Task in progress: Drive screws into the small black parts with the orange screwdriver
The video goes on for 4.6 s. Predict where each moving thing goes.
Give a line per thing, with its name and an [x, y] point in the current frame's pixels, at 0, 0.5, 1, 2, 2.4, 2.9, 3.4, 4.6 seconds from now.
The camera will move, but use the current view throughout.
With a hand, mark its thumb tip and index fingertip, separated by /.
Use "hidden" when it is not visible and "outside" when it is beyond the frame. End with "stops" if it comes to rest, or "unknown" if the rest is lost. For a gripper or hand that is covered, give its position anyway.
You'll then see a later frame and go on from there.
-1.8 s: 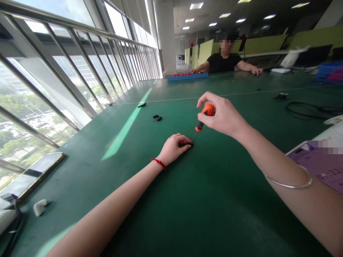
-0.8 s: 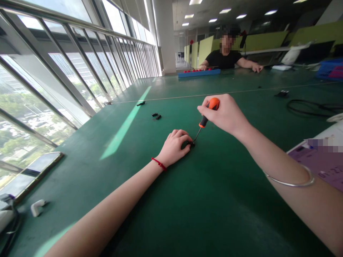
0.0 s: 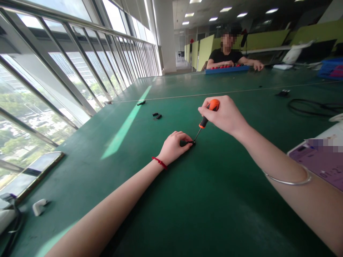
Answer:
orange and black screwdriver: [205, 119] [204, 120] [205, 120] [204, 119] [205, 120] [206, 120] [206, 121] [202, 138]
right hand: [200, 111]/[204, 117] [200, 112]/[203, 118] [200, 113]/[204, 117] [200, 110]/[205, 114] [202, 115]/[202, 111] [202, 111]/[204, 111] [198, 116]/[199, 119] [195, 144]/[195, 141]

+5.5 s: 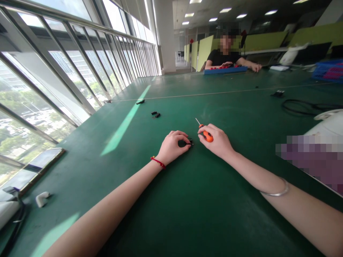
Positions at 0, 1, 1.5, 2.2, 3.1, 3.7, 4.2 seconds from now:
orange and black screwdriver: [205, 132] [202, 136] [203, 136] [202, 137] [202, 136] [208, 139] [220, 149]
small black part: [189, 143] [86, 151] [84, 151] [86, 150] [85, 150] [127, 135] [187, 135]
left hand: [188, 145]/[189, 144] [90, 152]/[86, 153] [83, 149]/[80, 149] [85, 151]/[83, 150] [85, 151]/[83, 151] [130, 138]/[128, 137] [186, 137]/[188, 137]
right hand: [200, 137]/[198, 136] [199, 141]/[197, 140] [199, 141]/[197, 140] [199, 141]/[196, 140] [199, 141]/[196, 140] [202, 142]/[201, 138] [212, 148]/[212, 148]

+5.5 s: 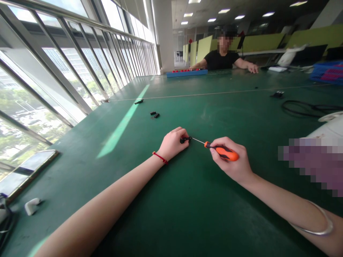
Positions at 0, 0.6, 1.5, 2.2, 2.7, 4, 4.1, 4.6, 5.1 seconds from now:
orange and black screwdriver: [219, 150] [220, 150] [203, 116] [204, 117] stops
right hand: [212, 150]/[212, 150] [212, 148]/[219, 141] [198, 104]/[203, 109] [201, 110]/[202, 108] [199, 110]/[203, 111] stops

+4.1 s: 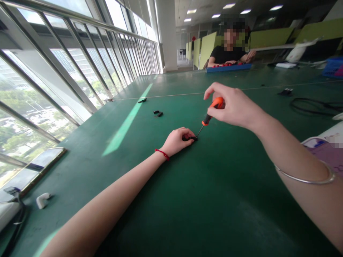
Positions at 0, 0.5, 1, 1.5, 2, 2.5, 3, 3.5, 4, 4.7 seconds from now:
orange and black screwdriver: [209, 116] [209, 116] [210, 117] [210, 116] [209, 116] [205, 114] [202, 116] stops
right hand: [206, 109]/[206, 107] [205, 108]/[206, 107] [205, 108]/[206, 109] [205, 109]/[206, 108] [203, 108]/[205, 106] [201, 111]/[204, 108] [197, 109]/[201, 112] [196, 111]/[200, 107] [194, 109]/[201, 109] [193, 116]/[196, 109]

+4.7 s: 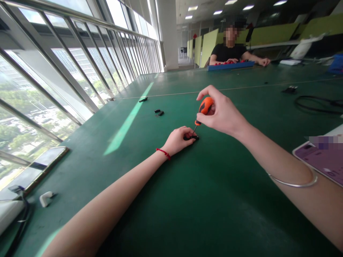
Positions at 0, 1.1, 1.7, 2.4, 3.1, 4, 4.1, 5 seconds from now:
orange and black screwdriver: [202, 115] [202, 116] [206, 131] [203, 133] [204, 132] [208, 129] stops
small black part: [191, 137] [191, 137] [192, 137] [194, 136] [195, 134] [196, 139] [196, 139] [129, 128]
left hand: [194, 140]/[196, 139] [194, 141]/[196, 138] [194, 139]/[195, 138] [194, 138]/[196, 138] [195, 136]/[196, 135] [194, 141]/[195, 140] [194, 141]/[195, 140] [130, 134]/[129, 132]
right hand: [195, 115]/[197, 108] [195, 115]/[198, 118] [204, 137]/[200, 135] [199, 140]/[198, 136] [199, 137]/[198, 134] [205, 133]/[203, 132] stops

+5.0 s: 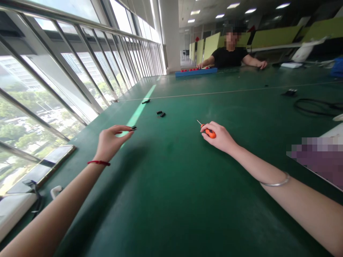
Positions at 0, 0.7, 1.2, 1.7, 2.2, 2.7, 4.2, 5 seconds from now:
orange and black screwdriver: [207, 131] [207, 130] [207, 131] [207, 131] [207, 131] [207, 130] [207, 136] [223, 153]
small black part: [133, 128] [91, 149] [90, 150] [90, 150] [90, 149] [90, 150] [105, 141] [188, 139]
left hand: [134, 134]/[133, 132] [91, 153]/[88, 154] [87, 150]/[85, 151] [87, 151]/[84, 150] [88, 151]/[85, 151] [88, 151]/[85, 151] [109, 145]/[105, 144] [190, 140]/[193, 139]
right hand: [204, 135]/[202, 134] [204, 136]/[202, 134] [204, 136]/[202, 135] [204, 136]/[202, 134] [204, 136]/[202, 135] [204, 136]/[202, 135] [204, 140]/[202, 137] [213, 154]/[213, 151]

